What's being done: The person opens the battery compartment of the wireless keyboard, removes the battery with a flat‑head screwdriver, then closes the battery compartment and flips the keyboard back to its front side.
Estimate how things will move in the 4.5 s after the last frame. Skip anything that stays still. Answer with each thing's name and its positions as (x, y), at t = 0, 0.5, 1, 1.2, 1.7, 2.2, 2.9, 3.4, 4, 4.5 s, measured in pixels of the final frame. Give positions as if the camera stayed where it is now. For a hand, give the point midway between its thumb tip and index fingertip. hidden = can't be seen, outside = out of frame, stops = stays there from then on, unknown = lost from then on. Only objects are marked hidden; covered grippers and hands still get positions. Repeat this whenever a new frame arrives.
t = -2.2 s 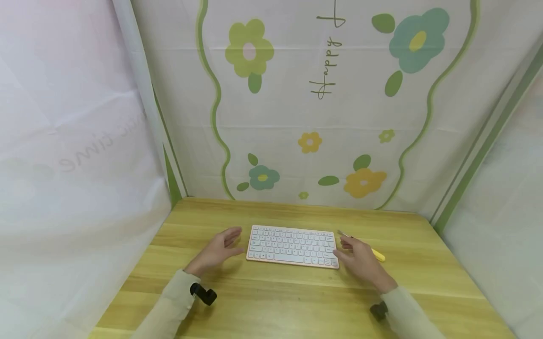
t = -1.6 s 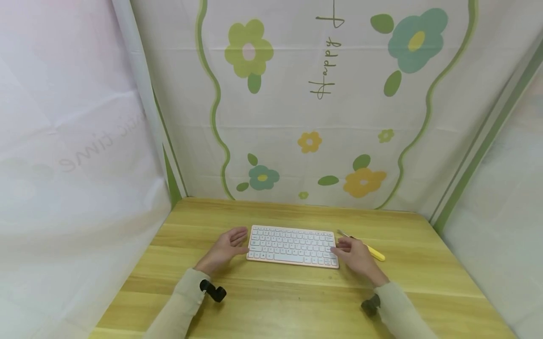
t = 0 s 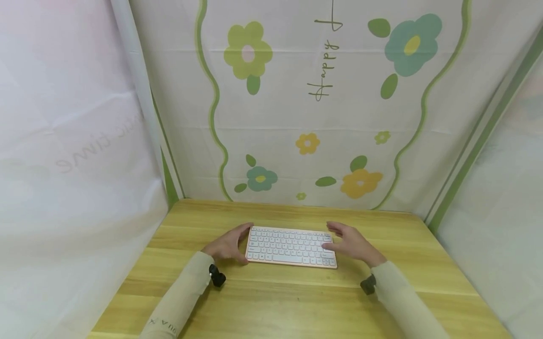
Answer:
pink and white wireless keyboard: (291, 248) (290, 246) (289, 249) (289, 249) (292, 248) (295, 241) (319, 221) (311, 213) (305, 203) (304, 208)
left hand: (250, 245) (250, 243) (253, 236) (257, 232) (260, 228) (265, 218) (274, 234) (293, 245) (295, 240) (282, 241)
right hand: (325, 236) (291, 238) (262, 233) (257, 231) (259, 230) (266, 220) (320, 187) (317, 178) (318, 168) (328, 177)

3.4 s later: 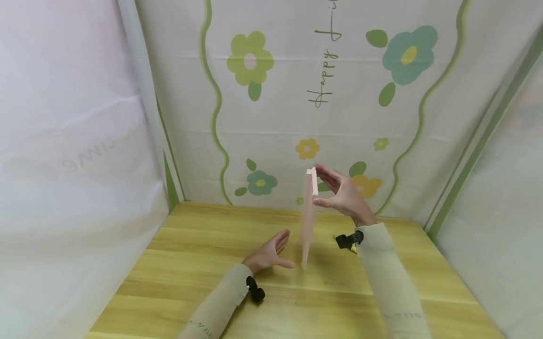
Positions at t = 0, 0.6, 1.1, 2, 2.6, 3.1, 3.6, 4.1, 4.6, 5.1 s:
pink and white wireless keyboard: (309, 217) (303, 206) (303, 212) (284, 234) (284, 251) (285, 255) stops
small pink battery cover: hidden hidden hidden (314, 230) (314, 230) (314, 230) (314, 230) (314, 230) (314, 230) (314, 241)
left hand: (291, 248) (294, 243) (281, 244) (243, 242) (244, 251) (247, 253) stops
right hand: (315, 182) (316, 172) (326, 181) (326, 229) (326, 255) (326, 261) (325, 262) (325, 254) (313, 244) (313, 245)

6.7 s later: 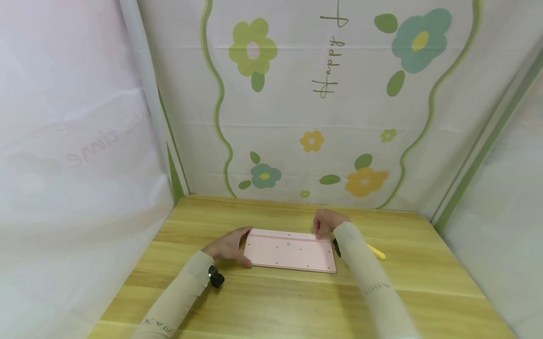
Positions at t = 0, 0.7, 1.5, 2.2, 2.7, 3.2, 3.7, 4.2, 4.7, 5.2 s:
right hand: (320, 239) (320, 239) (321, 232) (333, 225) (366, 237) (374, 250) (368, 252) (366, 251) (368, 243) (366, 240)

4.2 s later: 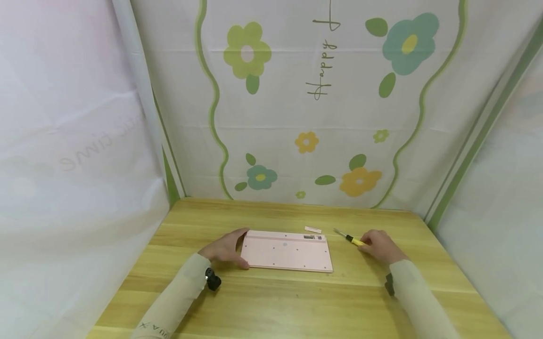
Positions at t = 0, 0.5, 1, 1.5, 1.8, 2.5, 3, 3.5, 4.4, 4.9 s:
yellow-handled flat-head screwdriver: (357, 242) (359, 237) (357, 236) (342, 231) (334, 228) (327, 224) (323, 224) (322, 224) (325, 224) (334, 229)
right hand: (361, 250) (363, 242) (361, 239) (348, 236) (339, 233) (331, 228) (328, 229) (328, 228) (329, 228) (338, 232)

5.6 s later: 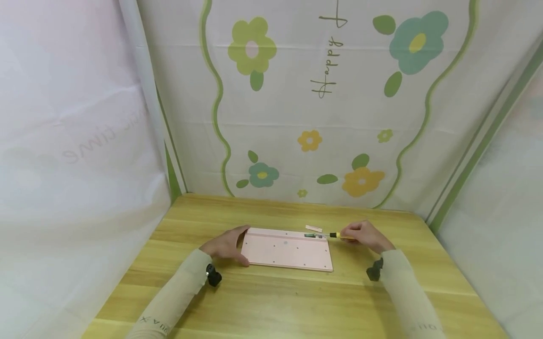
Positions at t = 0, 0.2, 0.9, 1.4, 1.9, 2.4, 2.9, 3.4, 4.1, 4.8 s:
yellow-handled flat-head screwdriver: (339, 235) (342, 235) (365, 234) (363, 237) (358, 242) (357, 242) (365, 247) stops
right hand: (343, 235) (344, 235) (363, 234) (361, 240) (359, 246) (358, 246) (344, 236) (320, 236) (315, 239) (315, 240)

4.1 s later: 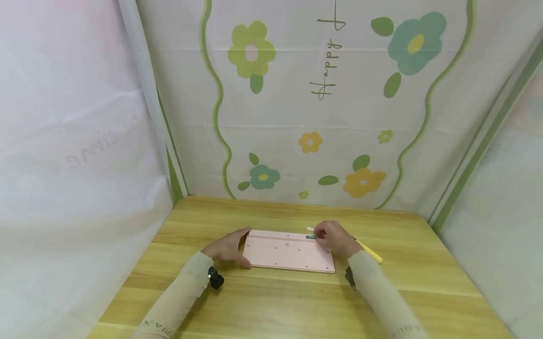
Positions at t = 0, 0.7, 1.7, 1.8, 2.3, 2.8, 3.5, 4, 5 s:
small green battery: (312, 237) (311, 237) (317, 217) (318, 217) (320, 223) (319, 223) (319, 222) (319, 222) hidden
right hand: (316, 240) (316, 241) (320, 221) (322, 221) (326, 227) (325, 228) (328, 225) (320, 227) (315, 231)

